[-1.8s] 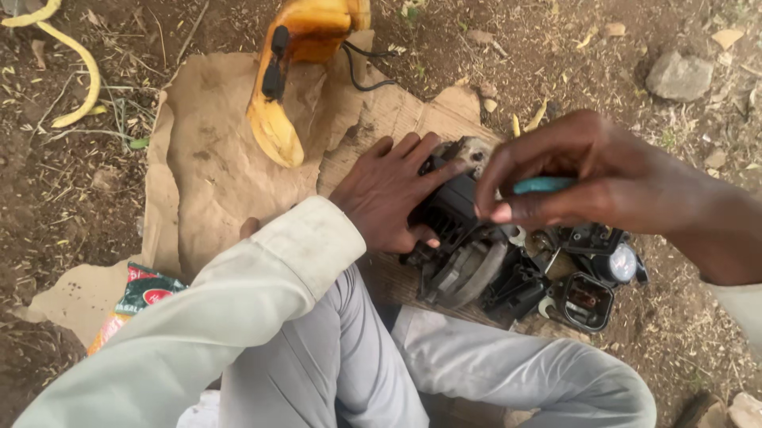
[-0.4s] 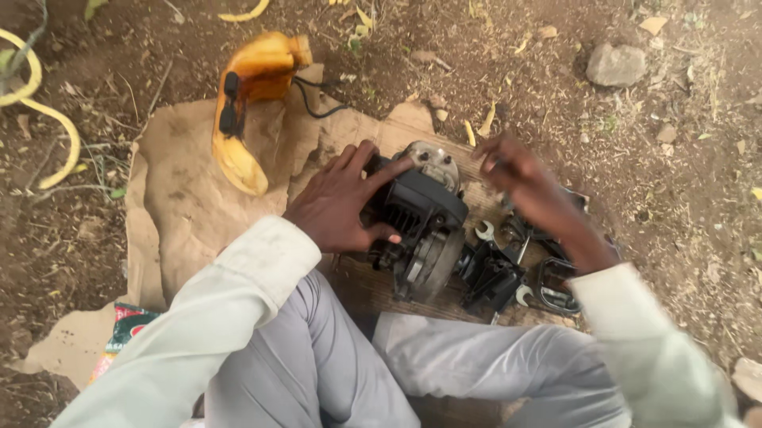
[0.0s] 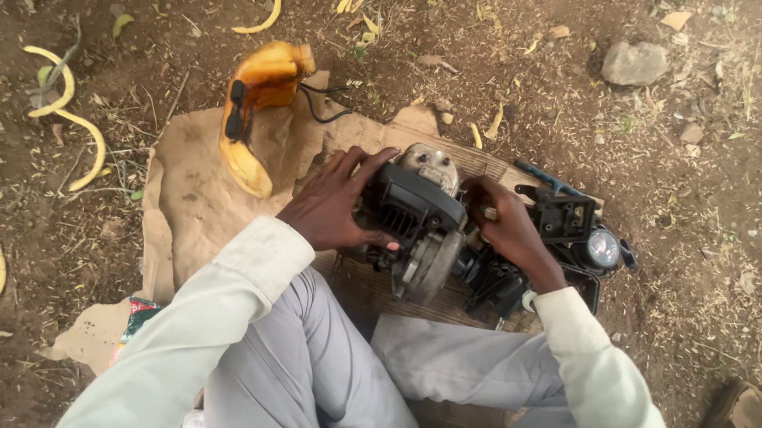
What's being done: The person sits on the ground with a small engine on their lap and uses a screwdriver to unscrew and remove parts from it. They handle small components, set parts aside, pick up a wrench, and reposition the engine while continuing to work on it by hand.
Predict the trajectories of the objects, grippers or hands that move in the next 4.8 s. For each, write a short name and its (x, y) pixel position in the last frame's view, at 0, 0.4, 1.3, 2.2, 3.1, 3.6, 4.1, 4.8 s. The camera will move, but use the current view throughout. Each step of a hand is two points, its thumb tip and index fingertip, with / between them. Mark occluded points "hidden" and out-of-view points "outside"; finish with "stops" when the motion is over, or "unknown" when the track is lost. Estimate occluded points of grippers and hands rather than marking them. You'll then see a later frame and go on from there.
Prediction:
small black and grey engine: (411, 226) (407, 223) (420, 220) (412, 204) (425, 206) (421, 224) (432, 218) (442, 214)
left hand: (395, 250)/(395, 145) (384, 151)/(371, 147) (411, 157)/(377, 177) (411, 139)/(389, 152) (445, 197)/(404, 159) (455, 228)/(430, 163) (455, 175)/(451, 148) (414, 135)/(413, 113)
right hand: (478, 212)/(466, 187) (458, 232)/(458, 214) (429, 297)/(460, 229) (380, 276)/(452, 239) (436, 270)/(466, 247) (390, 326)/(432, 275) (376, 313)/(421, 247) (595, 296)/(600, 276)

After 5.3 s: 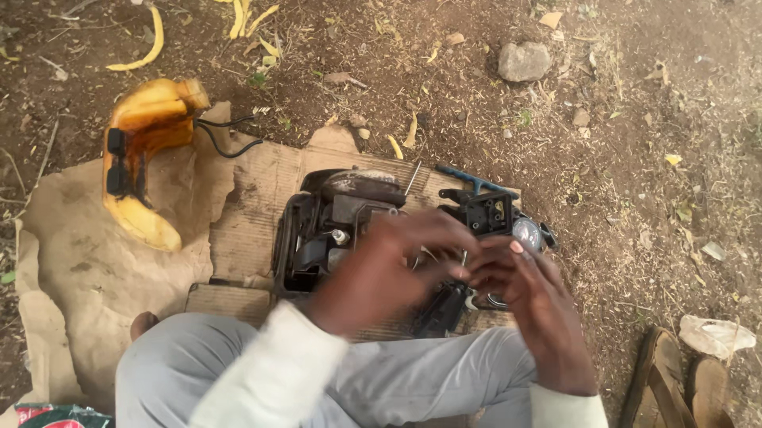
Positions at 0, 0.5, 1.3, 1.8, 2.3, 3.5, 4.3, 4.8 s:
left hand: (465, 276)/(476, 256) (391, 196)/(387, 184) (369, 173)/(369, 163) (369, 172)/(369, 163) (493, 274)/(494, 262) (456, 308)/(466, 304) (466, 298)/(475, 300) (482, 297)/(474, 295)
right hand: (518, 251)/(487, 251) (532, 277)/(528, 265) (522, 284)/(525, 283) (526, 284)/(532, 284) (530, 303)/(526, 295) (523, 302)/(523, 292) (525, 299)/(520, 296) (516, 304)/(522, 297)

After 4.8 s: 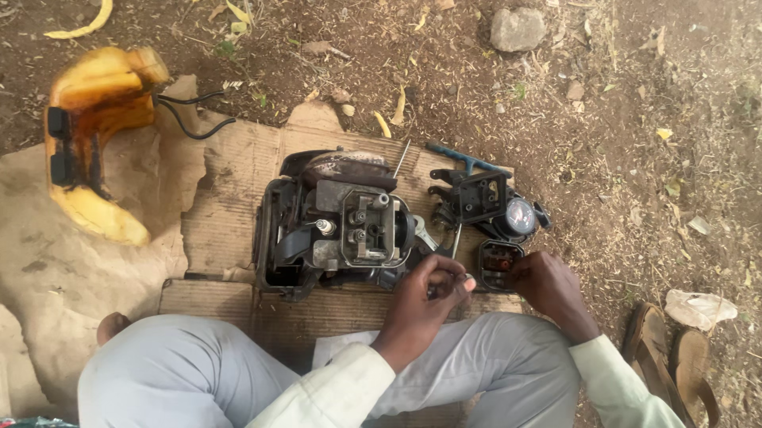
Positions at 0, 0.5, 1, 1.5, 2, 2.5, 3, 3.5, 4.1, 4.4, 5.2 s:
left hand: (476, 281)/(467, 278) (441, 292)/(447, 284) (465, 297)/(469, 276) (469, 281)/(483, 278) (497, 299)/(502, 307) (401, 213)/(431, 203) (420, 227)/(415, 224) (430, 247)/(425, 232) (391, 185)/(382, 190) (399, 186)/(386, 196) (409, 195)/(397, 208)
right hand: (507, 283)/(512, 276) (516, 276)/(516, 268) (488, 290)/(482, 285) (486, 295)/(476, 273) (509, 280)/(523, 237) (506, 253)/(511, 222) (440, 253)/(450, 223) (449, 254)/(455, 233) (416, 249)/(412, 238) (406, 261)/(400, 243) (411, 265)/(399, 247)

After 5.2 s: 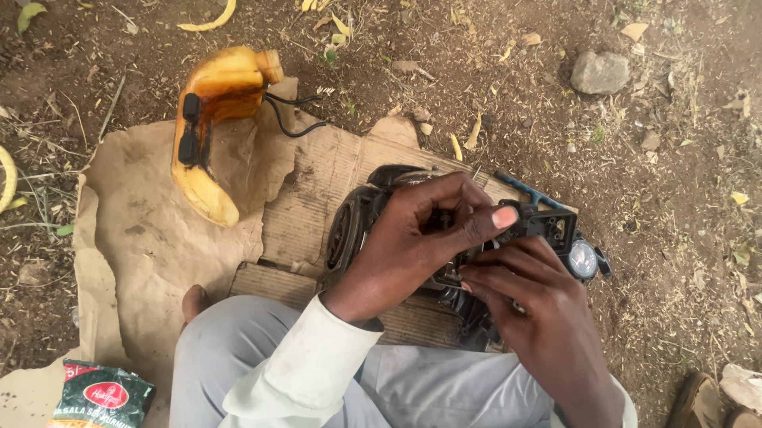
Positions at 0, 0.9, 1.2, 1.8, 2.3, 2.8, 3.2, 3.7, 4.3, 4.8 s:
grey metal valve cover: (559, 301) (559, 301) (559, 301) (559, 301) (559, 301) (559, 301) (545, 298) (590, 292) (546, 255) (546, 231)
left hand: (504, 224)/(484, 234) (513, 222)/(493, 241) (514, 223)/(493, 242) (515, 225)/(497, 240) (490, 207)/(476, 221) (454, 183)/(442, 199) (438, 168)/(428, 193) (434, 194)/(459, 178) (515, 269)/(507, 232) (535, 255)/(499, 233)
right hand: (476, 289)/(467, 270) (471, 292)/(470, 263) (469, 292)/(463, 271) (464, 288)/(468, 239) (459, 289)/(465, 262) (581, 300)/(593, 272) (529, 339)/(556, 268) (567, 336)/(601, 250) (605, 261)/(545, 214) (512, 283)/(571, 194)

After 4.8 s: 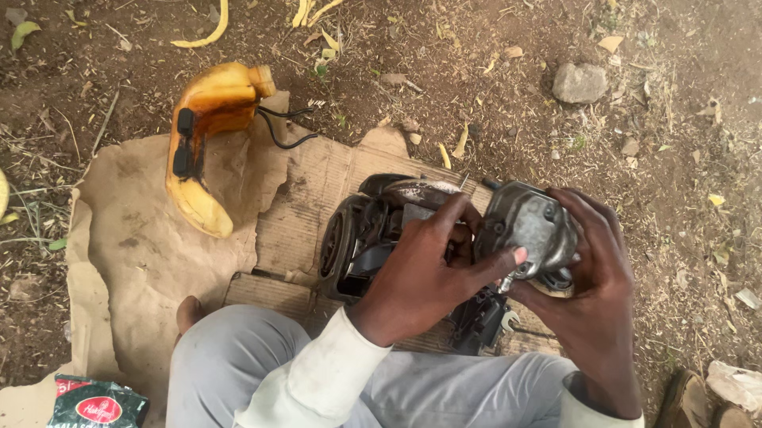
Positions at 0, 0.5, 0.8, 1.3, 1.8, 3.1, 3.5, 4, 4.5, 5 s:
grey metal valve cover: (529, 234) (487, 258) (482, 256) (471, 255) (464, 255) (445, 273) stops
left hand: (521, 258)/(487, 238) (438, 172)/(451, 193) (443, 173)/(455, 190) (448, 175)/(458, 197) (455, 182)/(459, 203) (471, 220)/(480, 201) (401, 196)/(410, 180) (422, 219)/(406, 190) (439, 249)/(440, 229) (464, 242)/(467, 228)
right hand: (501, 287)/(554, 199) (479, 309)/(504, 220) (472, 306)/(499, 214) (467, 302)/(493, 217) (462, 304)/(473, 220) (463, 256)/(472, 241) (481, 288)/(476, 274) (454, 321)/(457, 308) (449, 318)/(446, 307) (448, 318)/(446, 295)

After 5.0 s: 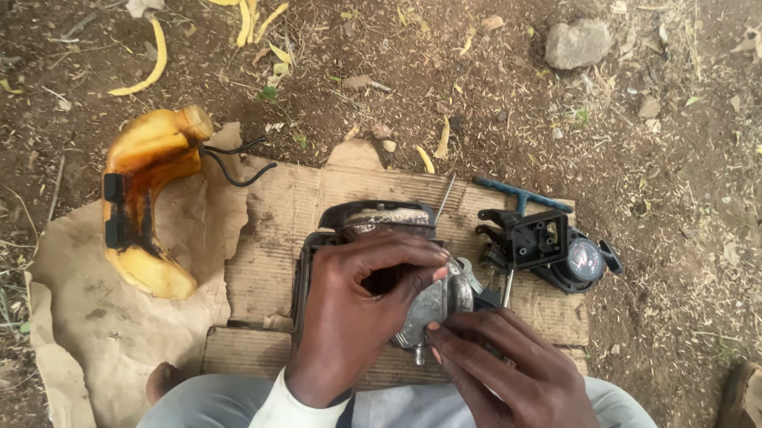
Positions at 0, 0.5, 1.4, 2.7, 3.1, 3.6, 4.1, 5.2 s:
teal T-handle screwdriver: (444, 199) (444, 199) (444, 199) (584, 224) (583, 270) (581, 264) (576, 251) (547, 272)
grey metal valve cover: (431, 307) (431, 307) (438, 298) stops
left hand: (441, 272)/(442, 255) (442, 282)/(451, 263) (454, 280)/(449, 254) (450, 278)/(451, 255) (449, 284)/(454, 259) (447, 281)/(454, 257) (447, 279)/(455, 259) (451, 280)/(461, 256)
right hand: (440, 355)/(433, 330) (442, 356)/(437, 333) (580, 281)/(572, 292) (635, 214)/(641, 191) (657, 236)/(656, 234) (644, 229)/(656, 214) (638, 196)/(642, 177) (598, 216)/(611, 174)

